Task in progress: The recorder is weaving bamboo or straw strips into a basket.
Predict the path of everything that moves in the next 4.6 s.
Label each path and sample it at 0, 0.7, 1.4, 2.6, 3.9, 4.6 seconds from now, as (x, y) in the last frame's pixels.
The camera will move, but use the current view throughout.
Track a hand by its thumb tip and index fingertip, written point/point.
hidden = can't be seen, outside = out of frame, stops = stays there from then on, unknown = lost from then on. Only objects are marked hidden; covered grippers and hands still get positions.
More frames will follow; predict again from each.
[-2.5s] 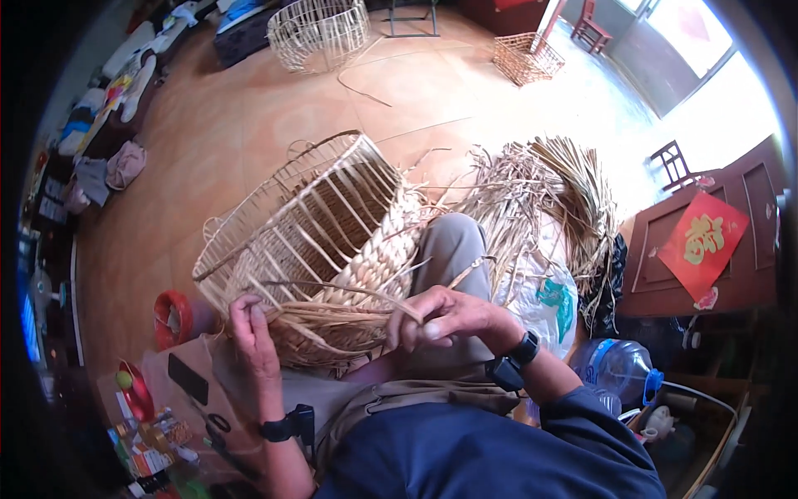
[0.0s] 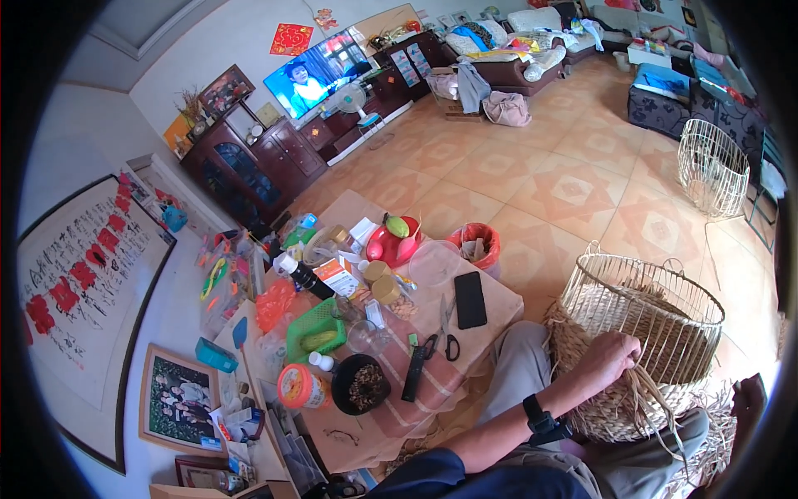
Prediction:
bunch of straw weaving strips: (648, 397) (641, 379) (640, 368) (647, 380) (655, 385) (655, 384)
right hand: (742, 386)/(741, 389) (659, 375)/(663, 371) (642, 367)/(646, 366) (632, 403)/(641, 389) (654, 407)/(644, 393) (626, 370)/(634, 360)

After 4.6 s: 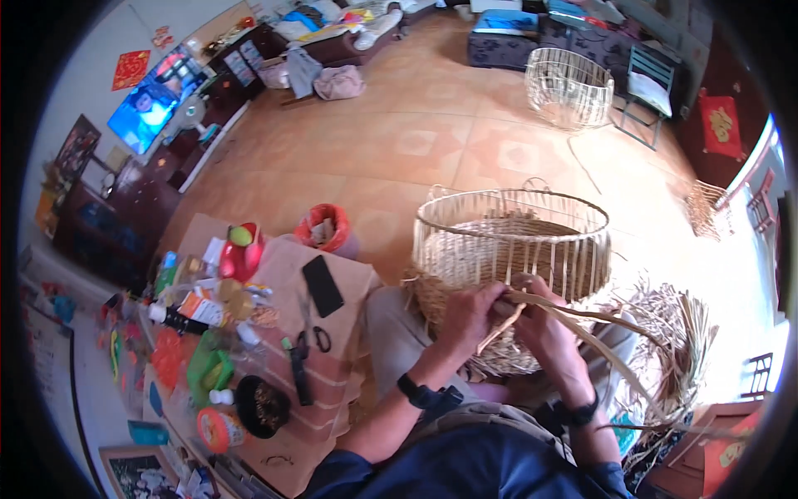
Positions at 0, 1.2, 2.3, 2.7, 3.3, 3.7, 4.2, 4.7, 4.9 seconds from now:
partly woven straw basket: (509, 274) (518, 275) (519, 277) (516, 275) (518, 276) (517, 278) (528, 277) stops
bunch of straw weaving strips: (555, 312) (555, 307) (542, 276) (538, 293) (548, 299) (558, 327) (562, 341) (544, 325) (543, 318)
left hand: (512, 303)/(514, 292) (526, 314)/(527, 294) (534, 303)/(529, 294) (532, 296)/(521, 293) (528, 310)/(534, 296) (527, 308)/(542, 295) (540, 306)/(547, 299) (526, 303)/(533, 297) (529, 304)/(535, 297)
right hand: (513, 308)/(520, 294) (537, 279)/(539, 273) (554, 297)/(560, 294) (550, 311)/(557, 313) (562, 318)/(562, 333) (584, 351)/(577, 349) (660, 339)/(662, 325) (543, 341)/(559, 327) (527, 354)/(535, 349)

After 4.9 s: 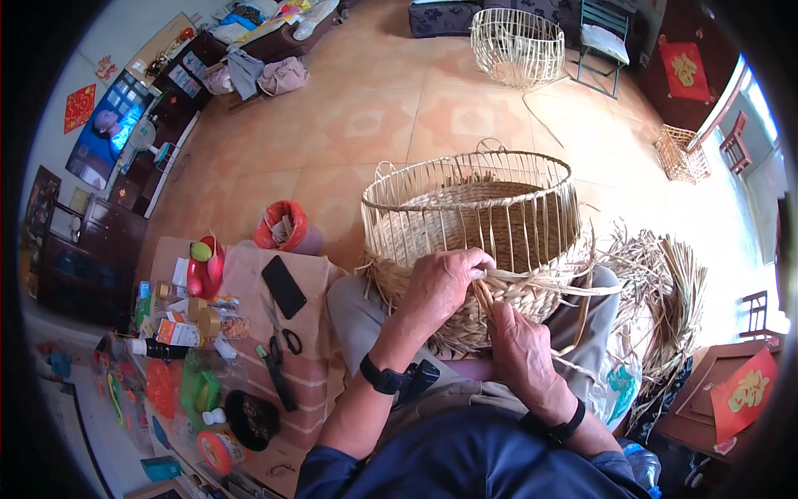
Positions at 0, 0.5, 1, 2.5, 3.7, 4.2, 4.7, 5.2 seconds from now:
bunch of straw weaving strips: (501, 287) (516, 286) (520, 262) (527, 259) (514, 266) (525, 295) (529, 290) (519, 282)
left hand: (483, 275)/(488, 265) (488, 290)/(492, 270) (490, 276)/(481, 268) (493, 293)/(500, 265) (492, 289)/(495, 271) (499, 284)/(506, 263) (481, 267)/(498, 262) (483, 276)/(498, 264)
right hand: (492, 326)/(499, 321) (530, 294)/(513, 302) (544, 301)/(536, 284) (506, 253)/(502, 235) (542, 284)/(539, 282) (580, 277)/(578, 291) (645, 282)/(637, 268) (504, 302)/(500, 305)

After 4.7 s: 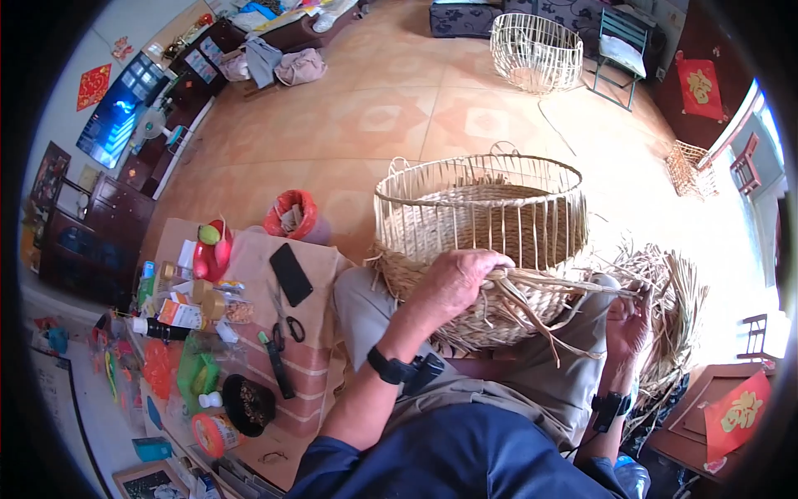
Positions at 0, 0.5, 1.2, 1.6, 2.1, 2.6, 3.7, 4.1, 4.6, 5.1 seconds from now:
bunch of straw weaving strips: (536, 293) (528, 284) (553, 269) (551, 257) (531, 215) (526, 222) (548, 242) (540, 256) (504, 258) (502, 274)
left hand: (492, 266)/(509, 263) (493, 275)/(509, 265) (507, 280)/(500, 271) (500, 277)/(496, 268) (494, 289)/(506, 249) (505, 289)/(510, 268) (530, 269)/(518, 273) (513, 270)/(499, 274) (483, 258)/(473, 254) (465, 257)/(465, 242)
right hand: (650, 293)/(643, 279) (512, 303)/(508, 306) (660, 265)/(641, 269) (508, 247)/(516, 240) (512, 229)/(510, 227) (525, 252)/(523, 240) (564, 253)/(565, 247) (546, 253)/(545, 261) (524, 238)/(518, 247) (543, 267)/(535, 280)

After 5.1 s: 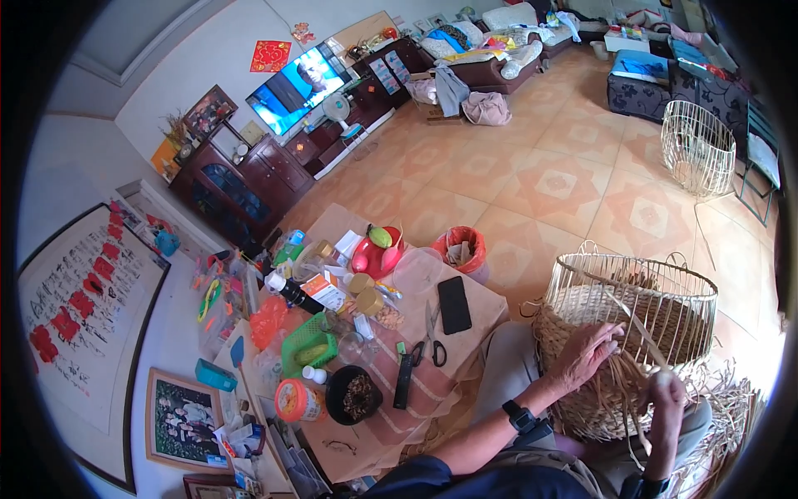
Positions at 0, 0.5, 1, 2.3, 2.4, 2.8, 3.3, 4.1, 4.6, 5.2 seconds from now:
bunch of straw weaving strips: (633, 368) (625, 389) (610, 398) (620, 395) (620, 394) (636, 396) (641, 394) (628, 389) (627, 359) (628, 384)
single straw strip: hidden hidden hidden hidden hidden hidden hidden (716, 411) (680, 403) (691, 408)
left hand: (613, 343)/(617, 330) (606, 335)/(612, 331) (579, 318)/(586, 310) (601, 334)/(601, 330) (601, 334)/(602, 330) (610, 339)/(615, 334) (622, 343)/(628, 323) (620, 347)/(620, 339) (622, 340)/(625, 332) (616, 346)/(617, 342)
right hand: (665, 372)/(654, 382) (683, 432)/(671, 431) (665, 483)/(659, 483) (643, 485)/(643, 478) (645, 481)/(647, 474) (706, 466)/(713, 459) (738, 393)/(738, 384) (657, 353)/(660, 348) (631, 349)/(637, 347) (649, 365)/(653, 358)

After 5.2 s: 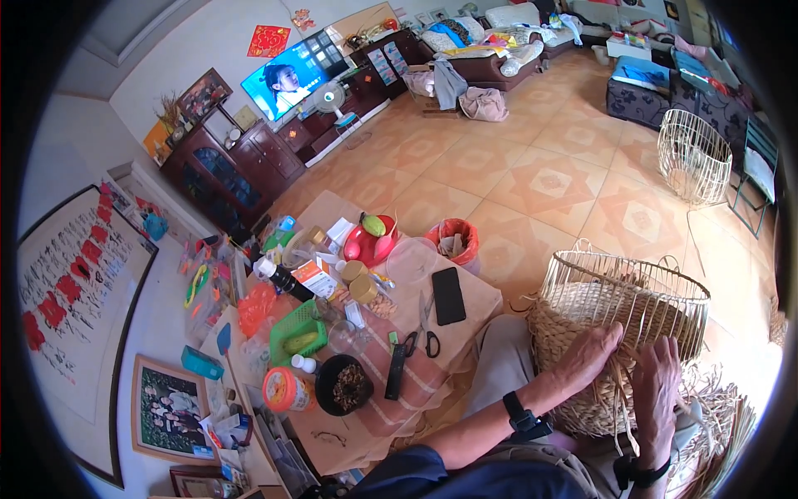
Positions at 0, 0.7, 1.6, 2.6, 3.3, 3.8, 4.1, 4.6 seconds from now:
bunch of straw weaving strips: (621, 380) (620, 373) (631, 374) (634, 367) (647, 325) (646, 310) (655, 306) (626, 302)
left hand: (610, 343)/(611, 340) (610, 342)/(620, 328) (598, 349)/(616, 343) (614, 366)/(620, 352) (616, 349)/(613, 340) (619, 348)/(619, 340) (622, 374)/(629, 333) (626, 379)/(625, 344)
right hand: (642, 362)/(646, 356) (650, 388)/(644, 365) (620, 394)/(632, 382) (652, 363)/(639, 366) (622, 349)/(640, 343) (646, 329)/(641, 336) (649, 329)/(645, 336) (638, 335)/(643, 334)

